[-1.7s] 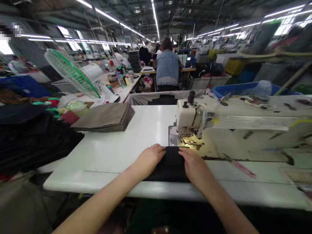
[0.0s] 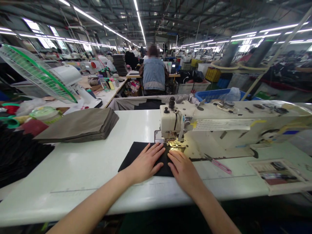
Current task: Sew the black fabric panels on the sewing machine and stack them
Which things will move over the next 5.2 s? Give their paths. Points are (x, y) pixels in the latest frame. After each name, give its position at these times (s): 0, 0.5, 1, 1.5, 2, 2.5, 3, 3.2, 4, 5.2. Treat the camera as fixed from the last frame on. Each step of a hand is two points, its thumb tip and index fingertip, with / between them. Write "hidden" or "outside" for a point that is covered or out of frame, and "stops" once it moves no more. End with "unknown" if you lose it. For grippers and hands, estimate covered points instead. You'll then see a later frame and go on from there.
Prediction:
black fabric panel with olive backing: (149, 159) (147, 149) (146, 136) (146, 134) (144, 137) (142, 149) (151, 165) (152, 164) (151, 157) (146, 135)
left hand: (162, 164)/(167, 151) (161, 173)/(170, 164) (161, 150)/(167, 145) (160, 150)/(167, 144) (152, 149)/(155, 140) (131, 143)/(134, 125) (156, 168)/(161, 157) (163, 167)/(168, 152) (161, 161)/(167, 148) (160, 150)/(166, 145)
right hand: (171, 163)/(166, 155) (173, 168)/(167, 162) (170, 154)/(167, 151) (173, 163)/(168, 155) (177, 166)/(173, 159) (177, 165)/(173, 160) (168, 167)/(164, 160) (171, 166)/(166, 158) (170, 162)/(166, 155) (170, 160)/(168, 154)

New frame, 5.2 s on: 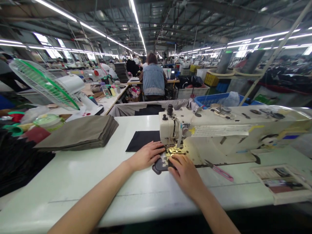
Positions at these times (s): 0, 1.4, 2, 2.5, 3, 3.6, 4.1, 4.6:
black fabric panel with olive backing: (78, 130) (71, 134) (79, 128) (144, 179) (145, 169) (150, 178) stops
left hand: (160, 156)/(166, 151) (97, 137)/(98, 138) (88, 128)/(87, 131) (147, 227)/(154, 233) (132, 160)/(128, 163) (137, 165)/(133, 169) (138, 166)/(134, 171) (137, 164)/(133, 169)
right hand: (170, 167)/(168, 160) (170, 177)/(170, 165) (170, 175)/(169, 165) (169, 215)/(156, 198) (165, 161)/(165, 153) (170, 170)/(165, 168) stops

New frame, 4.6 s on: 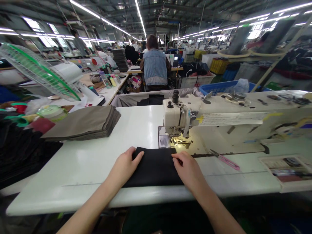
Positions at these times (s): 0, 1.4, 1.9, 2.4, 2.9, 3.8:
black fabric panel with olive backing: (155, 167) (155, 170) (152, 155) (153, 153) (151, 146) (150, 130)
left hand: (142, 153)/(138, 158) (166, 170)/(169, 153) (169, 162)/(172, 145) (168, 160)/(172, 145) (167, 172)/(176, 162) (165, 146)/(170, 141)
right hand: (176, 158)/(171, 158) (178, 168)/(173, 158) (175, 155)/(170, 148) (175, 155)/(170, 149) (178, 165)/(173, 161) (177, 153)/(174, 149)

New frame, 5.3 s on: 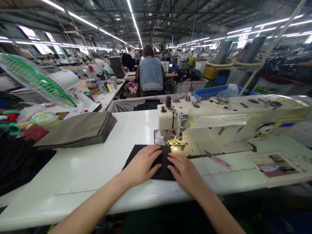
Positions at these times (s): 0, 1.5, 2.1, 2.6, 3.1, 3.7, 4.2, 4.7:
black fabric panel with olive backing: (151, 162) (147, 146) (145, 135) (145, 135) (143, 127) hidden hidden hidden
black fabric panel with olive backing: (77, 127) (77, 127) (77, 127) (77, 127) (77, 127) (77, 127) (73, 131) (69, 128)
left hand: (159, 165)/(160, 156) (162, 169)/(170, 160) (160, 149)/(167, 144) (161, 149)/(166, 143) (152, 151)/(148, 138) (97, 133)/(95, 130) (92, 128)/(90, 128) (88, 126)/(85, 125)
right hand: (170, 165)/(165, 159) (171, 162)/(168, 160) (170, 154)/(168, 151) (171, 159)/(168, 153) (171, 164)/(170, 156) (170, 169)/(170, 158) stops

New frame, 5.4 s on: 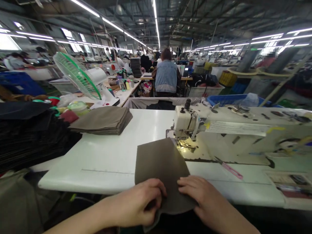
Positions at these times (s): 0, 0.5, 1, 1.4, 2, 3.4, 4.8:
black fabric panel with olive backing: (161, 172) (162, 161) (162, 166) (162, 165) (163, 166) (162, 167) (160, 151)
left hand: (152, 209)/(157, 213) (154, 154)/(152, 158) (149, 157)/(146, 161) (150, 156)/(146, 160) (150, 156)/(147, 158) (164, 165)/(167, 153) (173, 166)/(181, 158)
right hand: (193, 199)/(175, 190) (176, 156)/(177, 151) (178, 162)/(175, 158) (181, 161)/(176, 159) (181, 161)/(177, 160) (179, 168)/(174, 159) (183, 165)/(178, 158)

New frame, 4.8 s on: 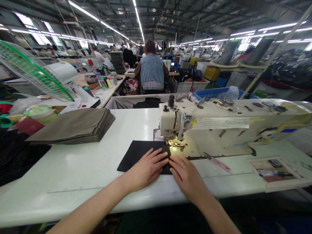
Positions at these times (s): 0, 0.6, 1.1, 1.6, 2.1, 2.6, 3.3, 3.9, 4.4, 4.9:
black fabric panel with olive backing: (146, 157) (146, 140) (144, 134) (143, 133) (142, 127) (150, 162) (149, 160) (149, 157) (146, 147) (144, 134)
left hand: (162, 171)/(171, 161) (161, 160)/(168, 152) (161, 149)/(166, 142) (159, 147)/(162, 138) (135, 133)/(139, 129) (141, 166)/(146, 157) (161, 162)/(166, 149) (160, 161)/(166, 148) (160, 172)/(170, 163) (159, 150)/(166, 145)
right hand: (173, 168)/(167, 161) (170, 155)/(167, 153) (171, 155)/(168, 152) (172, 162)/(170, 158) (174, 165)/(171, 162) (162, 166)/(158, 157) (169, 163)/(165, 155) (170, 164)/(166, 156) (171, 167)/(167, 163) (168, 153)/(167, 149)

